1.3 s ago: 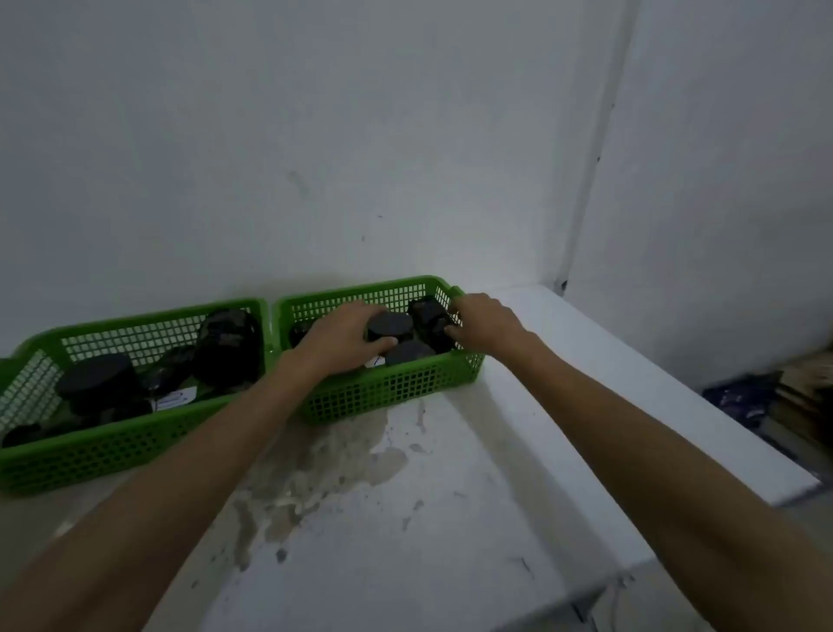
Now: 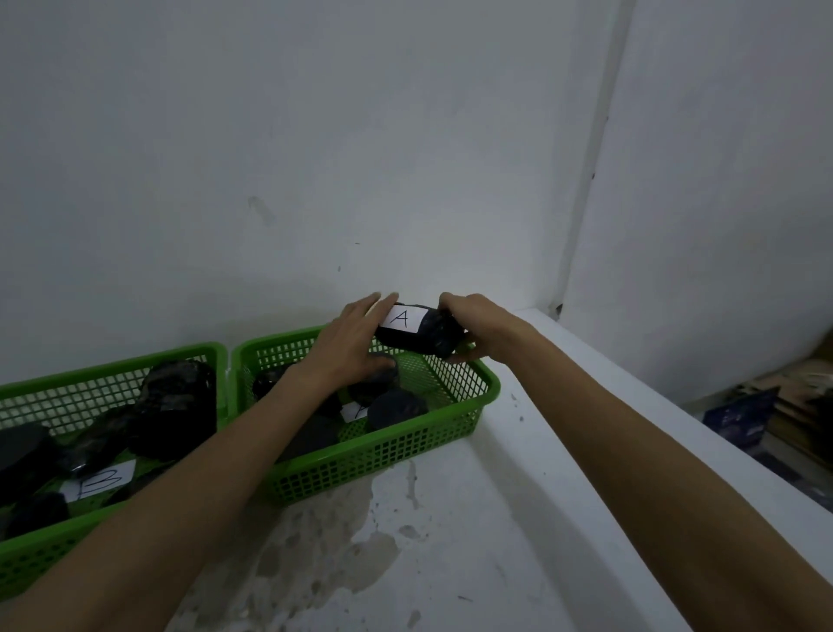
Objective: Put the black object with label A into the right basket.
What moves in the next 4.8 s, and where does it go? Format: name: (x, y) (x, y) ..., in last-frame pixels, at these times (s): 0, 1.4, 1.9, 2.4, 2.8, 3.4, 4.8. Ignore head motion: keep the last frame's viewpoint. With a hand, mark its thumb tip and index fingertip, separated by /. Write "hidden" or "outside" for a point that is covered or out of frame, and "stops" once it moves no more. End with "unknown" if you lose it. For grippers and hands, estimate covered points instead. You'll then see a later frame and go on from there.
oblong black package labeled A: (419, 331) (399, 353) (412, 374) stops
round black package labeled A: (374, 377) (345, 331) (322, 319) (334, 316) (337, 311) (359, 362) (368, 365)
left hand: (393, 365)/(392, 293) (367, 324)/(348, 309) (310, 285)/(337, 305) (313, 280)/(352, 301) (302, 276)/(348, 326) (308, 381)/(291, 362) (413, 416)/(400, 389)
right hand: (441, 310)/(440, 324) (400, 368)/(419, 357) (398, 327)/(416, 314) (332, 356)/(339, 262) (334, 344)/(341, 264) (354, 385)/(373, 348) (462, 393)/(462, 376)

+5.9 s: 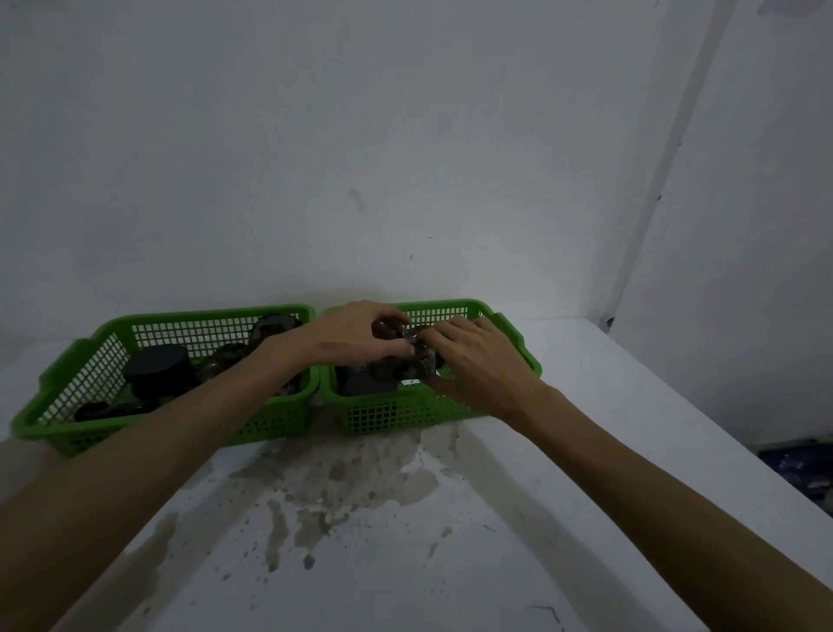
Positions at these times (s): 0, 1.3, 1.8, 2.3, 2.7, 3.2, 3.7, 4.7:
round black package labeled A: (406, 352) (415, 346) (425, 363) (433, 372) (439, 377) stops
round black package labeled A: (367, 383) hidden (377, 381) (377, 380) (379, 369) (368, 338) (368, 347) (384, 330)
left hand: (419, 347)/(415, 321) (410, 374)/(406, 307) (381, 387)/(378, 353) (384, 394)/(388, 363) (392, 379)/(383, 349) (366, 299)/(366, 327) (353, 298)/(368, 321) (373, 367)/(384, 292)
right hand: (426, 373)/(427, 339) (419, 375)/(424, 308) (427, 378)/(438, 361) (443, 386)/(458, 380) (450, 349)/(458, 332) (417, 358)/(398, 285) (383, 346)/(383, 302) (404, 364)/(395, 293)

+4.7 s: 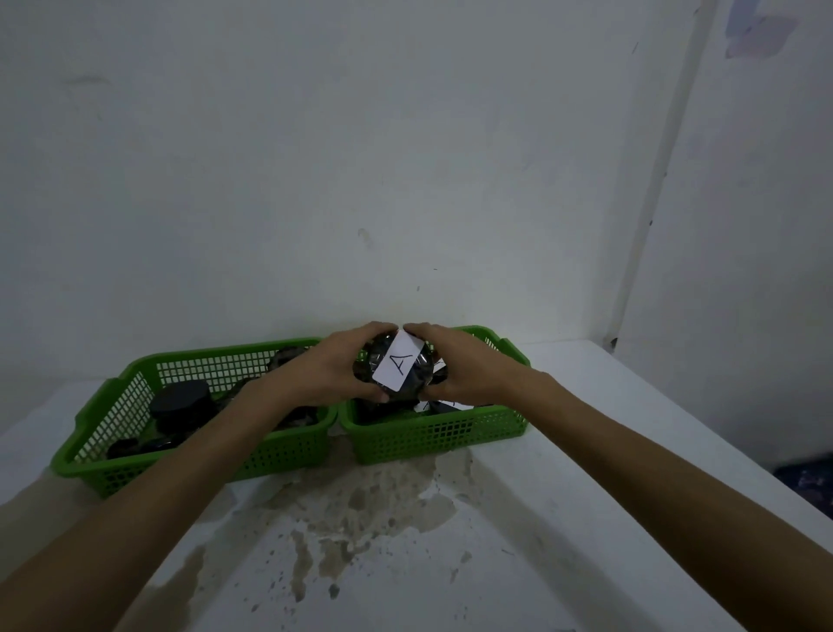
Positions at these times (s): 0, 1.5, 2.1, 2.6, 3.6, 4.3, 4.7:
round black package labeled A: (398, 361) (402, 414) stops
black wrapped block labeled A: hidden (392, 390) (398, 390) (390, 366) (393, 359) (390, 389) (392, 391)
left hand: (389, 396)/(397, 325) (363, 389)/(372, 369) (366, 395)/(369, 388) (376, 355)/(376, 351) (379, 383)/(369, 326) (359, 374)/(363, 362) (364, 379)/(365, 365)
right hand: (419, 392)/(407, 325) (403, 369)/(418, 368) (417, 367)/(417, 361) (412, 383)/(413, 351) (406, 376)/(411, 341) (413, 394)/(403, 378) (434, 355)/(428, 336)

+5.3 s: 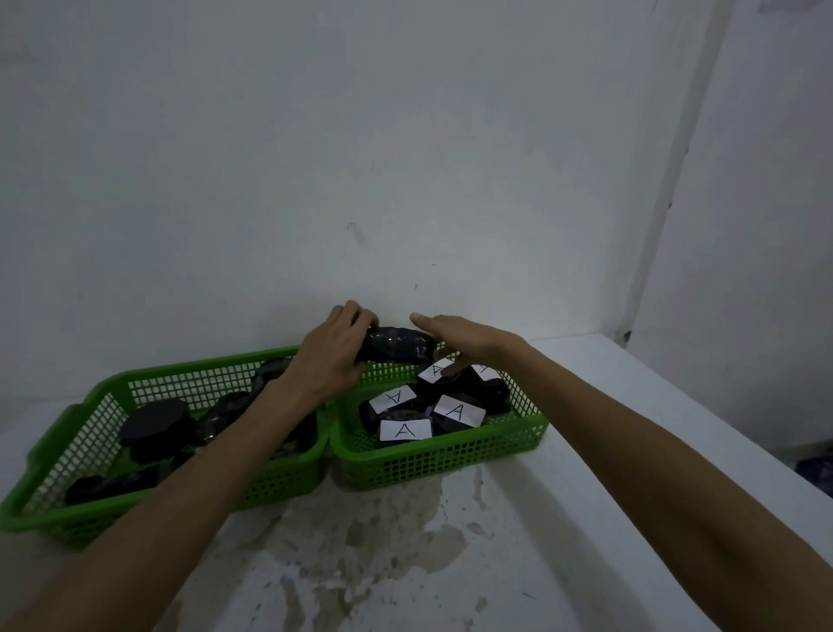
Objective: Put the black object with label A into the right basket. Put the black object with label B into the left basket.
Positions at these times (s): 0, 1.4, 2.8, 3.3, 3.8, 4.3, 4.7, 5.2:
oblong black package labeled A: (396, 345) (375, 370) (393, 371) stops
black wrapped block labeled B: hidden (278, 453) (271, 449) (264, 409) (239, 384) (260, 403) (259, 447) (258, 454)
long black package labeled B: (128, 481) (128, 481) (128, 481) (128, 481) (150, 475) (172, 469) (189, 464) (185, 460)
left hand: (357, 363)/(371, 327) (338, 378)/(337, 350) (239, 464)/(239, 459) (250, 437)/(245, 406) (209, 407)/(200, 365) (199, 431)/(190, 372) (176, 464)/(167, 439) (159, 477)/(176, 460)
right hand: (410, 318)/(416, 334) (395, 381)/(396, 357) (306, 397)/(304, 385) (291, 395)/(307, 383) (239, 412)/(249, 360) (260, 428)/(274, 387) (262, 458)/(281, 430) (261, 453)/(283, 430)

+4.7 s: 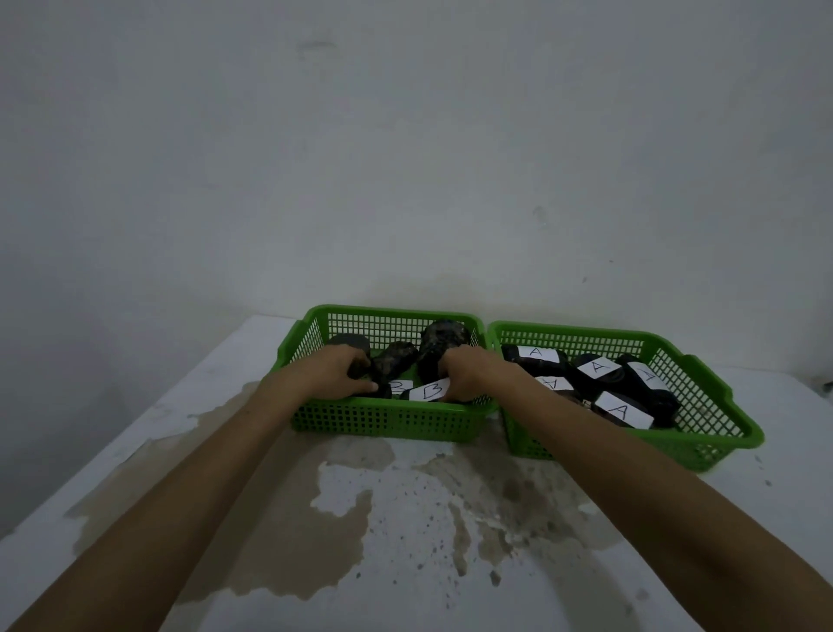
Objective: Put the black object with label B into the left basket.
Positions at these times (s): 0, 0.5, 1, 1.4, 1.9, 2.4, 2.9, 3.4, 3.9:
long black package labeled B: (364, 391) (359, 387) (389, 329) (429, 297) (452, 300) (472, 291) (355, 371) (350, 388) (350, 393)
left hand: (377, 385)/(366, 365) (360, 393)/(366, 384) (402, 330)/(391, 310) (432, 295)/(426, 275) (442, 311)/(442, 289) (444, 321)/(461, 265) (342, 341)/(334, 321) (344, 350)/(335, 333) (366, 375)/(347, 336)
right hand: (436, 401)/(449, 383) (436, 397)/(455, 383) (445, 357)/(467, 348) (431, 340)/(446, 314) (473, 327)/(496, 288) (500, 322)/(516, 264) (382, 390)/(391, 364) (374, 400)/(375, 375) (421, 362)/(428, 345)

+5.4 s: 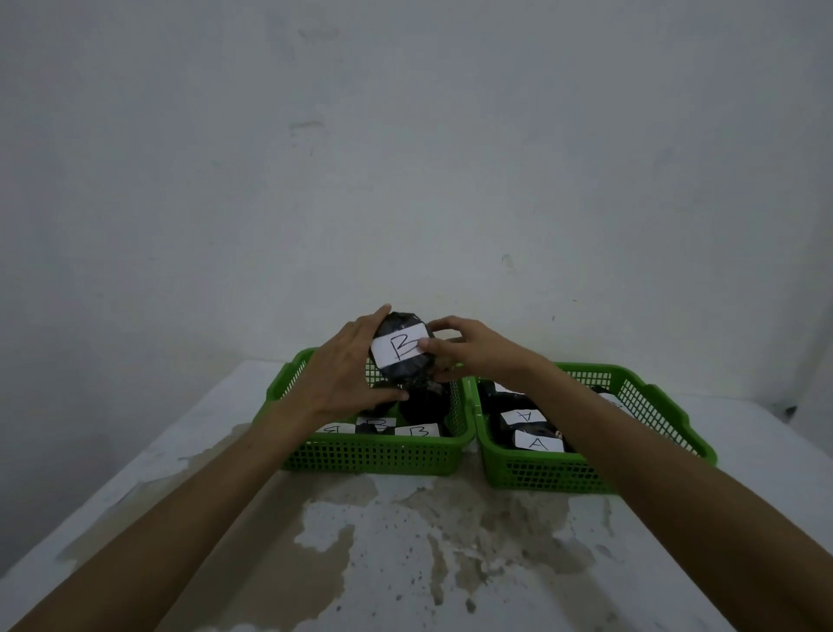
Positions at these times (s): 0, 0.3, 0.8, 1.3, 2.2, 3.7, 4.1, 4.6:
round black package labeled B: (401, 347) (395, 349) (317, 359) (311, 384) (322, 393) stops
small oblong black package labeled B: (377, 398) (377, 398) (377, 398) (377, 398) (371, 402) (420, 340) (405, 343) (365, 368)
left hand: (408, 393)/(387, 306) (407, 384)/(387, 317) (343, 388)/(307, 326) (322, 408)/(298, 359) (317, 405)/(301, 364) (432, 370)/(402, 334) (391, 366)/(387, 306) (352, 392)/(333, 347)
right hand: (420, 344)/(424, 334) (413, 344)/(417, 342) (313, 380)/(329, 332) (307, 401)/(326, 368) (358, 412)/(366, 392) (424, 342)/(426, 343) (411, 331)/(409, 330) (363, 381)/(369, 356)

